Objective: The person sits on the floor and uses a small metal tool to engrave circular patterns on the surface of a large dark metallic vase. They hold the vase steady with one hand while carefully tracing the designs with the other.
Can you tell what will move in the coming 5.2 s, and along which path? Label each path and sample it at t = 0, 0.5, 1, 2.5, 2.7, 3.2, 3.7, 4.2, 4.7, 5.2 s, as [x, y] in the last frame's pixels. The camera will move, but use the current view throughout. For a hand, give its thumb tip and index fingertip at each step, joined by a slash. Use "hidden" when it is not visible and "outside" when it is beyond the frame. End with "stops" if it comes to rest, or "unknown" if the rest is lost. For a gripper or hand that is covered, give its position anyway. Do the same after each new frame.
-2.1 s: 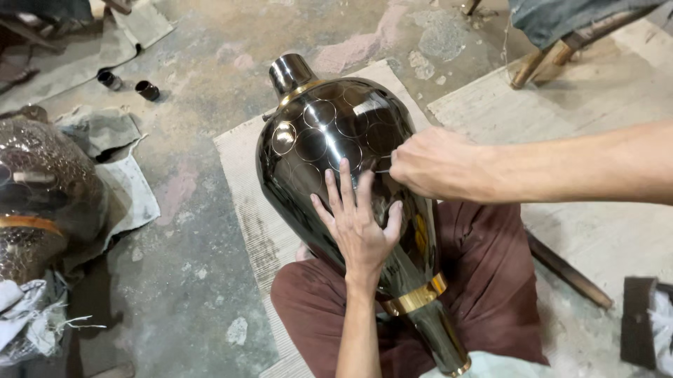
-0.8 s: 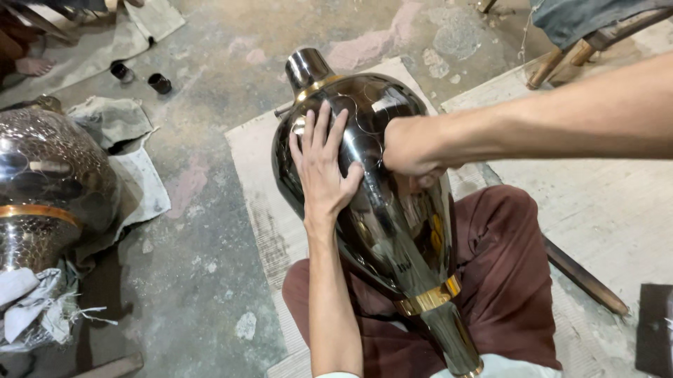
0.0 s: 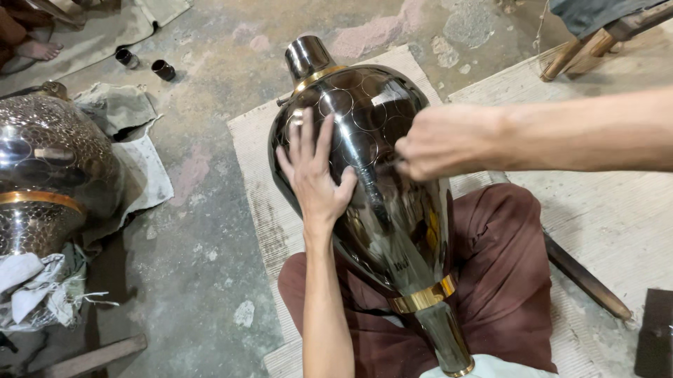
large dark metallic vase with engraved circles: [366, 178] [343, 181] [329, 193] [363, 184] [359, 182] [377, 187] [380, 179] [379, 175] [374, 169] [370, 166]
small metal divider compass: [393, 164] [415, 90] [392, 105] [427, 171] [422, 168] [414, 175] [421, 168] [413, 164] [407, 158] [403, 145]
left hand: [349, 173]/[327, 116] [281, 195]/[244, 177] [251, 217]/[254, 197] [398, 179]/[319, 148] [395, 180]/[316, 149] [414, 184]/[334, 154] [415, 180]/[339, 147] [415, 173]/[338, 143] [408, 172]/[335, 136] [383, 182]/[335, 127]
right hand: [415, 164]/[421, 145] [408, 96]/[404, 100] [387, 119]/[384, 118] [425, 184]/[419, 155] [430, 180]/[426, 159] [441, 168]/[418, 166] [463, 165]/[421, 153] [437, 160]/[410, 150] [425, 159]/[408, 147] [416, 140]/[433, 132]

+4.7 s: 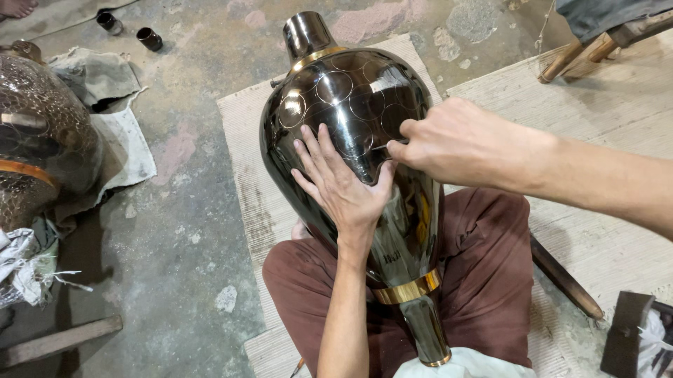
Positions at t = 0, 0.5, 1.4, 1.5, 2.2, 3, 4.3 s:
small metal divider compass: [391, 151] [388, 138] [416, 131] [406, 140] [405, 167] [446, 85] [414, 164]
left hand: [392, 166]/[318, 124] [366, 175]/[319, 115] [408, 143]/[405, 140] [403, 154]/[395, 131] [351, 155]/[343, 88] [285, 158]/[251, 146] [387, 167]/[320, 127]
right hand: [409, 154]/[393, 140] [402, 133]/[419, 126] [404, 131]/[415, 138] [406, 134]/[401, 134] [437, 164]/[403, 160] [444, 101]/[437, 99] [419, 178]/[408, 148]

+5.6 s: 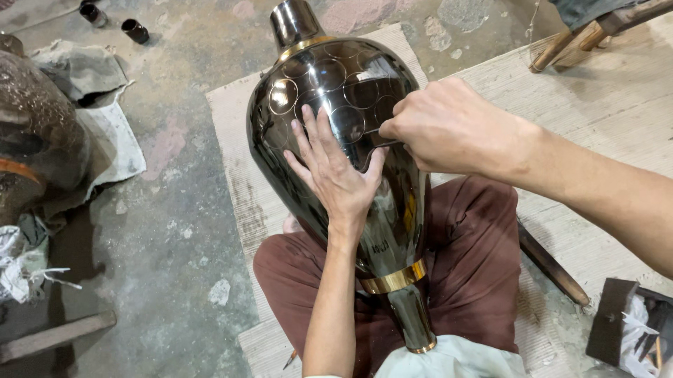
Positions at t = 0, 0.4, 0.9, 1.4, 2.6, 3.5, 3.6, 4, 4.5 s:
large dark metallic vase with engraved circles: [343, 151] [341, 149] [345, 150] [347, 142] [353, 141] [348, 142] [347, 142] [340, 144] [341, 144]
small metal divider compass: [385, 136] [382, 136] [367, 132] [400, 137] [387, 144] [439, 74] [442, 59] [423, 72] [444, 110]
left hand: [383, 151]/[316, 108] [381, 150]/[315, 106] [381, 168]/[315, 108] [396, 160]/[331, 101] [362, 131]/[346, 72] [294, 157]/[255, 139] [290, 161]/[254, 142] [271, 171]/[239, 143] [292, 168]/[257, 146]
right hand: [417, 128]/[389, 128] [414, 124]/[389, 125] [386, 130]/[394, 109] [425, 137]/[445, 151] [405, 152]/[409, 149] [438, 85]/[426, 68] [436, 77]/[428, 71] [413, 73]/[417, 70] [436, 134]/[437, 131]

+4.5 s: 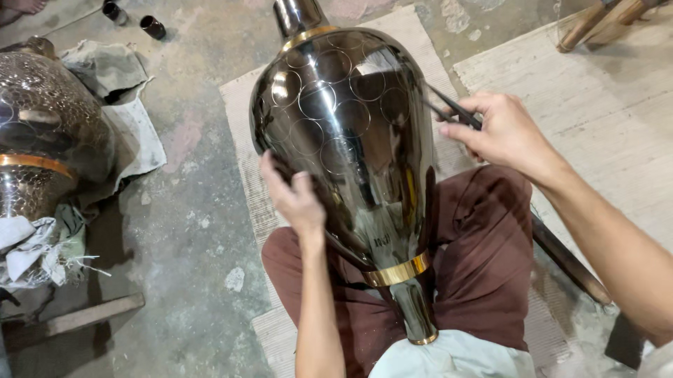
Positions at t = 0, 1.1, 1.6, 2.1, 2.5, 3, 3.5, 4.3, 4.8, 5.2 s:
small metal divider compass: [454, 109] [413, 132] [413, 130] [403, 128] [383, 121] [401, 137] [427, 126] [381, 151] [397, 131] [415, 138]
left hand: [298, 171]/[263, 149] [394, 143]/[322, 98] [393, 143]/[321, 99] [393, 142]/[321, 100] [396, 135]/[322, 98] [395, 148]/[333, 93] [414, 126]/[409, 117] [338, 140]/[338, 80] [336, 144]/[338, 84] [325, 152]/[297, 104]
right hand: [445, 135]/[447, 131] [415, 147]/[412, 119] [419, 141]/[417, 116] [428, 132]/[406, 118] [401, 126]/[396, 113] [423, 134]/[450, 155] [409, 118]/[431, 128] [413, 152]/[392, 137] [428, 126]/[428, 105] [454, 126]/[393, 105]

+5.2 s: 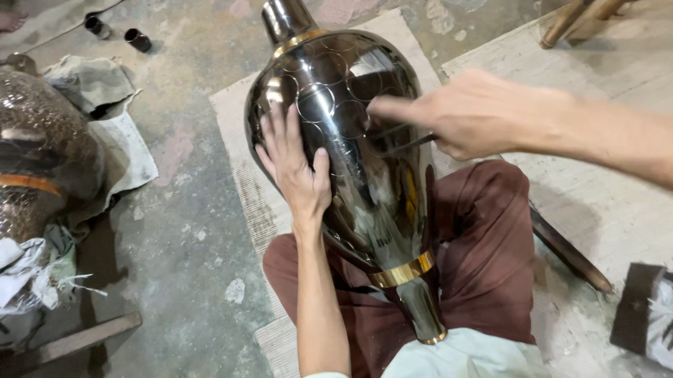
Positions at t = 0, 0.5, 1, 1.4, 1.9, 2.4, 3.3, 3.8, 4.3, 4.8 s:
small metal divider compass: [412, 136] [427, 76] [426, 103] [434, 123] [415, 133] [415, 130] [388, 126] stops
left hand: [323, 155]/[292, 109] [280, 169]/[250, 161] [263, 188]/[279, 171] [385, 152]/[313, 107] [389, 144]/[322, 94] [391, 143]/[323, 93] [386, 141]/[322, 92] stops
right hand: [450, 122]/[388, 105] [417, 75]/[417, 69] [416, 116]/[417, 95] [434, 148]/[430, 104] [425, 149]/[413, 121] [425, 144]/[417, 117] [414, 121]/[395, 116] [427, 126]/[383, 116] stops

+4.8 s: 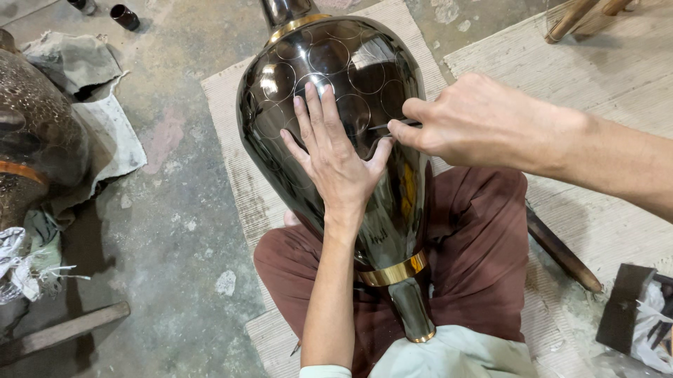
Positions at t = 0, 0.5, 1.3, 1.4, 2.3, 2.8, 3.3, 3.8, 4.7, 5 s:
small metal divider compass: [389, 129] [386, 123] [418, 135] [440, 133] [396, 121] [409, 130] [418, 96] [422, 40] [426, 121] [418, 133]
left hand: [387, 138]/[325, 87] [387, 137]/[326, 88] [421, 151]/[395, 107] [420, 140]/[408, 116] [368, 145]/[354, 66] [357, 149]/[352, 66] [328, 143]/[267, 106] [284, 163]/[235, 139] [365, 156]/[281, 116] [386, 139]/[307, 88]
right hand: [432, 130]/[386, 118] [408, 124]/[386, 110] [410, 126]/[447, 146] [410, 117]/[444, 142] [412, 122]/[401, 125] [439, 141]/[446, 114] [443, 104]/[422, 78] [409, 35]/[402, 44] [433, 140]/[431, 103] [429, 146]/[418, 117]

